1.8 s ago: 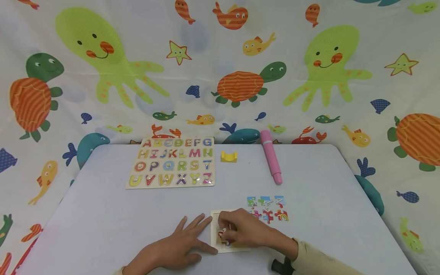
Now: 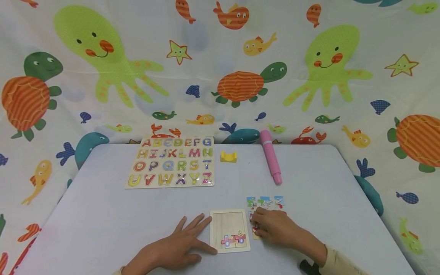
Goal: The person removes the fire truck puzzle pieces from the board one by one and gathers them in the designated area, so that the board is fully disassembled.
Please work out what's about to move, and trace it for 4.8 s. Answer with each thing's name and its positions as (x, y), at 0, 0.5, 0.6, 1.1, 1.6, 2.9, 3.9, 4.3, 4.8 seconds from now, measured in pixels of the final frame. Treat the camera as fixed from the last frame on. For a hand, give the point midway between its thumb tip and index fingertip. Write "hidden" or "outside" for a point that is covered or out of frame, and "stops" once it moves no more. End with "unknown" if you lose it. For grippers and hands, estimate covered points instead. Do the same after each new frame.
fire truck edge puzzle piece with wheel: (228, 241) (228, 241) (228, 241) (227, 242) (227, 241) (265, 226) (267, 231) (268, 232) hidden
right hand: (251, 232) (237, 231) (229, 235) (222, 243) (222, 243) (262, 228) (262, 231) (258, 229) (233, 238)

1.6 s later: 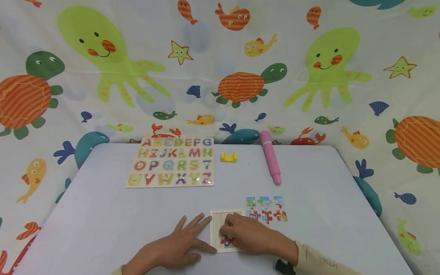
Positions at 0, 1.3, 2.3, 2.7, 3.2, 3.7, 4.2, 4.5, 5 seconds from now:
fire truck edge puzzle piece with wheel: (227, 241) (265, 225) (267, 231) (267, 231) hidden hidden hidden (269, 232) (269, 232)
fire truck corner puzzle piece with wheel: (240, 239) (240, 239) (240, 239) (240, 239) (240, 239) (240, 240) (242, 239) (273, 224) hidden
right hand: (222, 243) (262, 227) (262, 231) (257, 228) (232, 237) (233, 241) (240, 244) (266, 230) unknown

